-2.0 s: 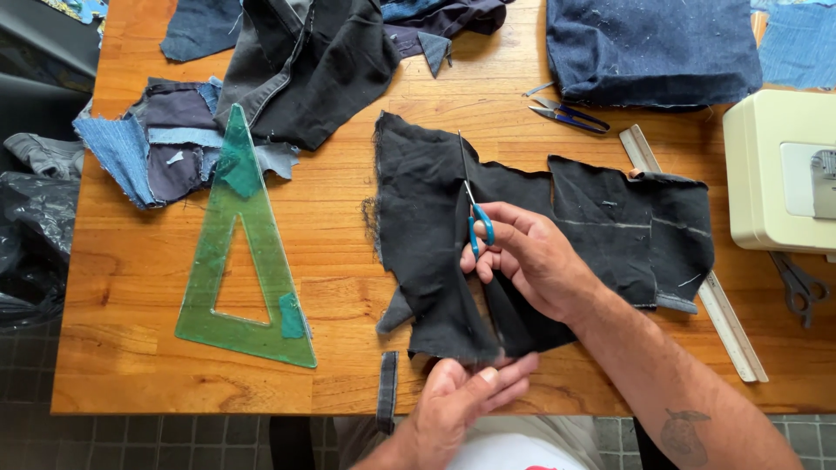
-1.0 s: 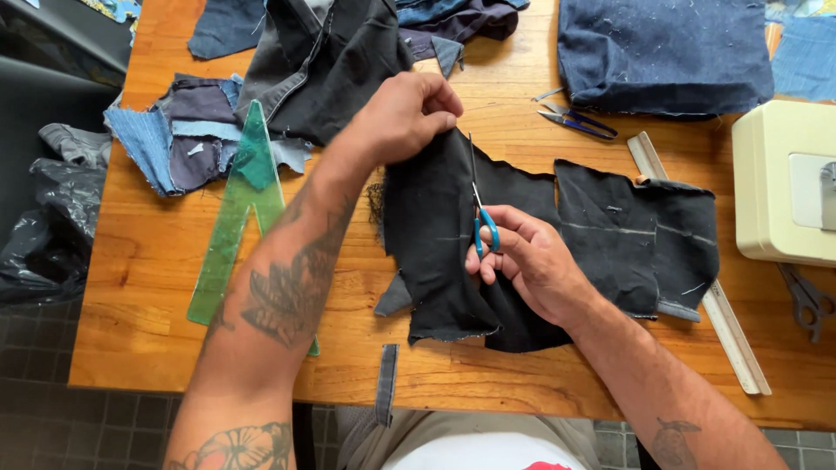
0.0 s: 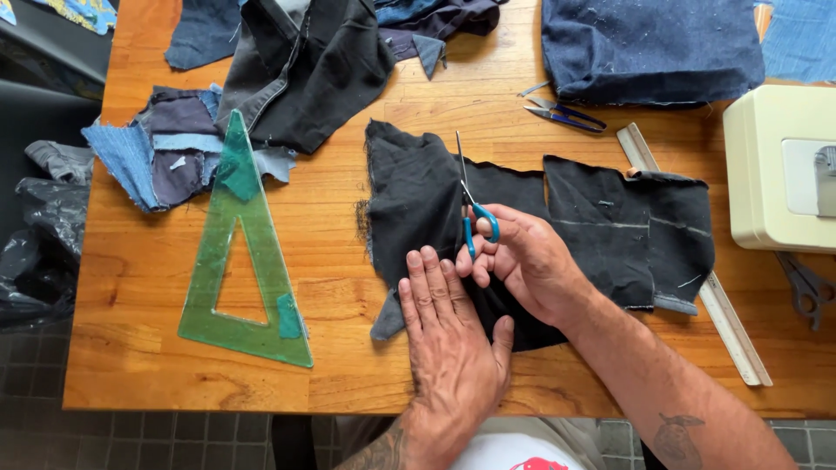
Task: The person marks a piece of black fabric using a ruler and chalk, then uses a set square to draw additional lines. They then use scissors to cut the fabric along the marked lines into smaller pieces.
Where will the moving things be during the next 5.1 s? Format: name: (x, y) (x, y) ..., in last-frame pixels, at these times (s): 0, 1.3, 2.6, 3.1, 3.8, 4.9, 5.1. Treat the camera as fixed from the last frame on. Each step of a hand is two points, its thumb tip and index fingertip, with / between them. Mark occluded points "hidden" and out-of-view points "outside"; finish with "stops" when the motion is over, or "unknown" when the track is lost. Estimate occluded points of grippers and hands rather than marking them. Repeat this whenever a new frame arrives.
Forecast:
blue-handled scissors: (469, 202) (452, 166) (561, 279) (571, 270) (531, 264) (542, 308) (540, 310)
large frayed black fabric piece: (421, 225) (418, 227) (367, 236) stops
black fabric piece with grey underside: hidden hidden (494, 250) (493, 231) (448, 279) (470, 287) (475, 284)
left hand: (510, 319)/(445, 263) (512, 331)/(445, 263) (474, 216)/(453, 191) (476, 263)/(426, 247) (441, 272)/(466, 218) (403, 298)/(375, 268) (418, 277)/(397, 288)
right hand: (478, 225)/(459, 224) (457, 189)/(452, 177) (559, 308)/(552, 264) (564, 318)/(553, 268) (566, 316)/(515, 276) (545, 356)/(534, 311) (542, 358)/(532, 311)

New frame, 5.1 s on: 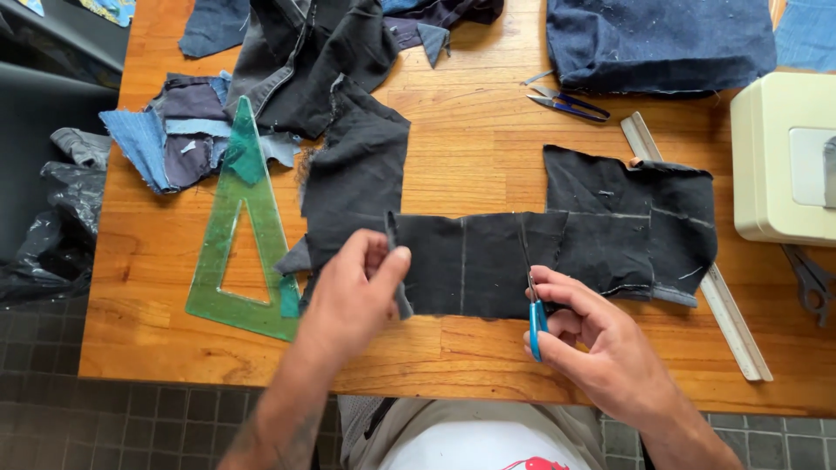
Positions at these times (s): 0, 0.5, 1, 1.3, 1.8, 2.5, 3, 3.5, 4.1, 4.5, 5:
blue-handled scissors: (533, 294) (534, 300) (535, 305) (533, 305) (543, 311) (511, 355) (503, 339) (492, 335) (499, 345) (505, 333) (516, 320)
black fabric piece with grey underside: (468, 265) (476, 261) (482, 260) (481, 261) (482, 258) (487, 237) (479, 244) (475, 242) (477, 245) (481, 250) (484, 254)
left hand: (411, 257)/(392, 268) (425, 291)/(414, 292) (448, 289)/(440, 293) (448, 286)/(433, 285) (455, 282)/(457, 283) (477, 270)/(494, 260) (486, 285)/(496, 276) (480, 284)/(489, 285) (486, 287)/(498, 287) (489, 295)/(506, 281) (495, 301)/(521, 296)
right hand: (532, 341)/(525, 295) (533, 344)/(529, 297) (531, 350)/(530, 300) (534, 354)/(529, 304) (538, 356)/(535, 308) (516, 402)/(490, 361) (506, 382)/(485, 349) (494, 375)/(473, 343) (498, 386)/(479, 352) (505, 378)/(485, 344) (514, 362)/(494, 339)

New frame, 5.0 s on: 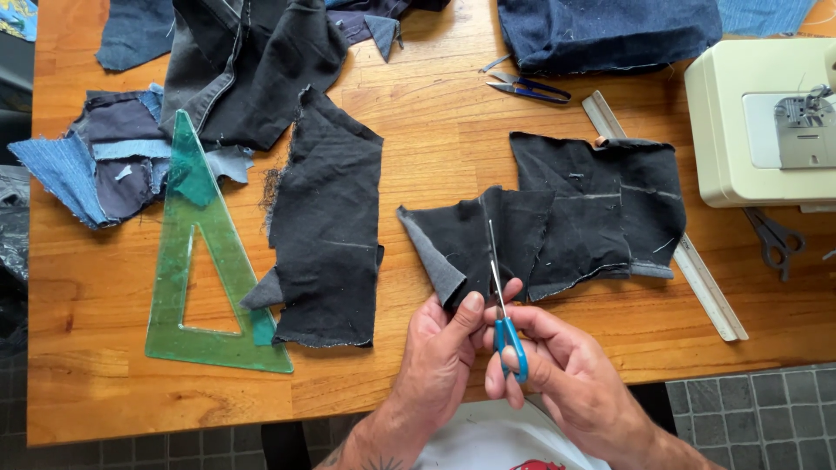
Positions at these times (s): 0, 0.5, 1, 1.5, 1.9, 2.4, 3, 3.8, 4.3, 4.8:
blue-handled scissors: (503, 311) (505, 297) (512, 284) (513, 271) (509, 257) (506, 232) (653, 203) (653, 240) (551, 233) (547, 221)
black fabric piece with grey underside: (464, 248) (462, 247) (466, 246) (464, 245) (461, 244) (458, 242) (394, 59) (373, 30) stops
small black fabric square: hidden hidden hidden hidden hidden hidden (470, 84) (466, 61) stops
chalk-marked black fabric strip: (575, 206) (575, 206) (575, 206) (575, 206) (575, 206) (575, 206) (575, 206) (532, 206) (452, 269) (467, 228)
left hand: (480, 295)/(505, 285) (480, 295)/(496, 294) (484, 296)/(499, 289) (485, 295)/(505, 292) (482, 296)/(500, 275) (475, 290)/(499, 269) (449, 77)/(441, 69) (515, 205)/(496, 195) (460, 230)/(457, 211) (444, 275)/(437, 259)
right hand: (507, 355)/(483, 333) (514, 344)/(487, 311) (522, 332)/(495, 297) (522, 318)/(498, 282) (519, 304)/(498, 269) (511, 273)/(493, 241) (635, 250)/(625, 207) (640, 291)/(626, 239) (569, 288)/(542, 245) (559, 260)/(526, 231)

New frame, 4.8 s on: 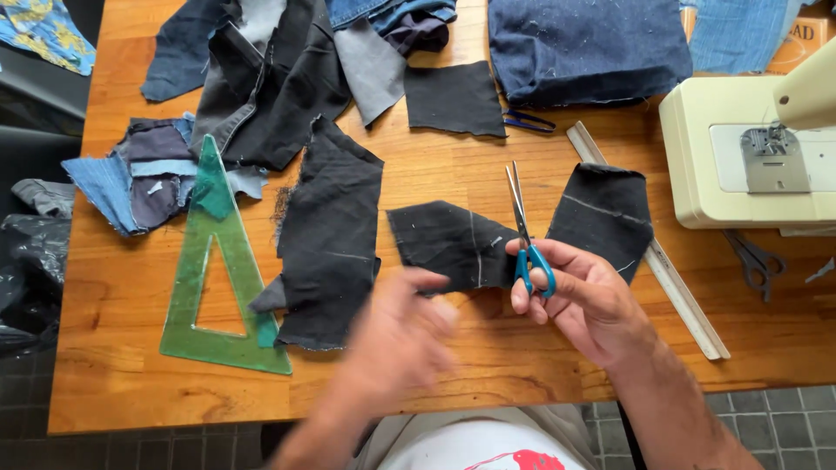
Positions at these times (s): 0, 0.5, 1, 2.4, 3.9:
blue-handled scissors: (526, 240) (538, 243) (553, 251) (516, 358) (519, 330)
chalk-marked black fabric strip: (455, 245) (472, 235) (492, 243) (483, 258) (485, 258)
left hand: (432, 287)/(427, 274) (472, 279)/(465, 259) (497, 290)/(522, 284) (491, 287)/(481, 322) (495, 295)/(524, 295)
right hand: (536, 276)/(509, 249) (543, 281)/(521, 252) (568, 289)/(536, 262) (526, 407)/(500, 374) (531, 375)/(503, 341)

